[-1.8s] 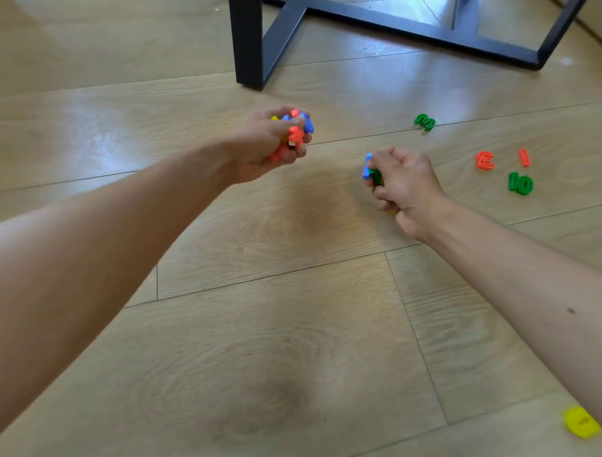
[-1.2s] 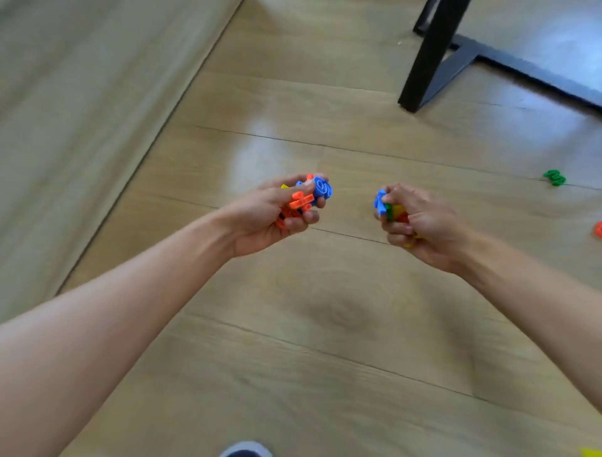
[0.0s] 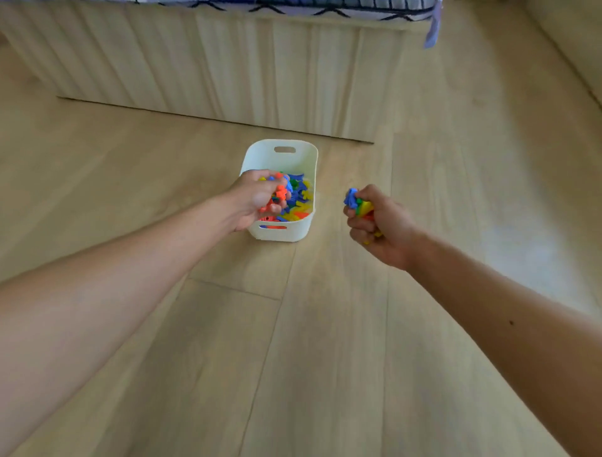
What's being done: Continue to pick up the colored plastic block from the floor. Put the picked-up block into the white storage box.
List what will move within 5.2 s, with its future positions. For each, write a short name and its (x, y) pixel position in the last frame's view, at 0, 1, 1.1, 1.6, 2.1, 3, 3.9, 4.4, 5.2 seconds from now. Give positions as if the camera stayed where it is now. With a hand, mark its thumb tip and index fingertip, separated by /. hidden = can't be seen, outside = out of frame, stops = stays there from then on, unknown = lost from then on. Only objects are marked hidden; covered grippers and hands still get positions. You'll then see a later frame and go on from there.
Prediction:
left hand: (284, 185)/(285, 182) (319, 171)/(319, 178) (359, 195)/(359, 205) outside unknown
right hand: (353, 200)/(353, 205) (352, 179)/(346, 190) (393, 200)/(385, 206) outside unknown

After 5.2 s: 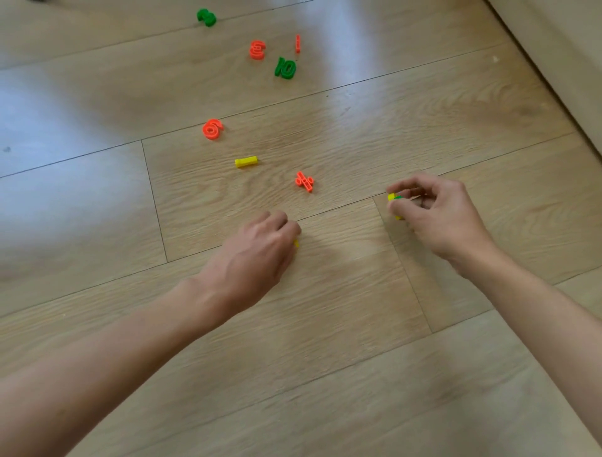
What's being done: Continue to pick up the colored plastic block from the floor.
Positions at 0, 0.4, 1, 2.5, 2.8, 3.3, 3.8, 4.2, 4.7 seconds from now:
small green plastic piece: (398, 197) (366, 200) hidden hidden hidden hidden hidden hidden hidden
yellow plastic number 2: (393, 201) (367, 193) hidden hidden (310, 56) (330, 54) hidden hidden hidden
orange plastic cross-shaped piece: (304, 182) (304, 182) (302, 179) hidden (298, 43) (318, 46) hidden hidden hidden
yellow plastic bar: (246, 162) (246, 162) (246, 162) hidden (220, 84) hidden hidden hidden hidden
orange plastic number 6: (213, 129) (213, 129) (213, 129) (223, 127) (226, 77) hidden hidden hidden hidden
green plastic number 10: (285, 68) (285, 68) (285, 68) (284, 67) (283, 34) (315, 38) (293, 41) (305, 22) (317, 21)
green plastic number 3: (206, 17) (206, 17) (206, 17) (206, 17) (206, 17) (206, 17) (206, 17) (214, 23) (221, 11)
left hand: (294, 239)/(294, 237) (285, 241)/(291, 239) (258, 162)/(241, 154) (231, 122)/(212, 109) (225, 54)/(223, 76) (256, 18)/(249, 48) (257, 47)/(252, 39) (205, 3)/outside (225, 9)/(208, 10)
right hand: (390, 201)/(386, 195) (356, 162)/(351, 181) (290, 175)/(307, 174) (275, 68)/(289, 53) (281, 21)/(291, 40) (309, 25)/(305, 36) (284, 35)/(297, 39) (296, 21)/(309, 34) (306, 13)/(319, 32)

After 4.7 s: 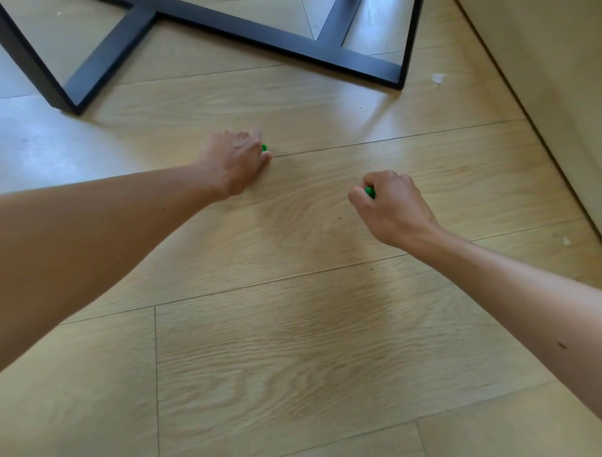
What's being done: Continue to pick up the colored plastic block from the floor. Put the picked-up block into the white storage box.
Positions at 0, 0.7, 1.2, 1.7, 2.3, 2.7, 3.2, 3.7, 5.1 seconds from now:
green plastic number 10: (370, 192) (312, 217) outside hidden hidden hidden hidden hidden hidden
orange plastic bar: hidden (289, 218) outside hidden hidden hidden hidden hidden hidden
green plastic number 3: (263, 148) (197, 217) hidden hidden hidden hidden hidden hidden hidden
left hand: (269, 148)/(250, 144) (206, 223)/(183, 223) unknown
right hand: (359, 188)/(371, 204) (288, 219)/(310, 235) outside unknown

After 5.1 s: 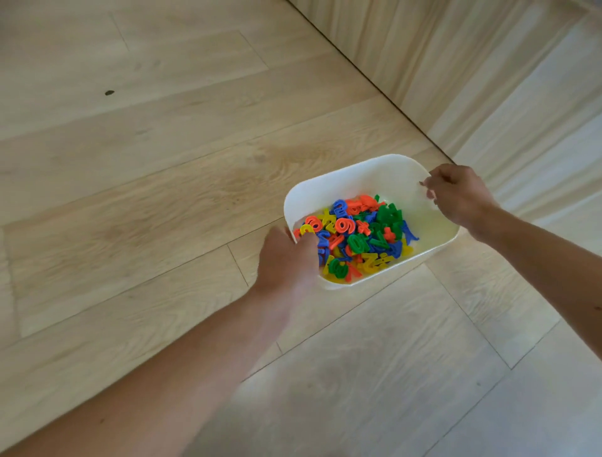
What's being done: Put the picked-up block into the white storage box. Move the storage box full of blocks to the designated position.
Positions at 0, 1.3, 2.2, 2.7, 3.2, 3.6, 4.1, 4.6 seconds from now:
white storage box: (369, 222) hidden hidden hidden hidden outside outside outside

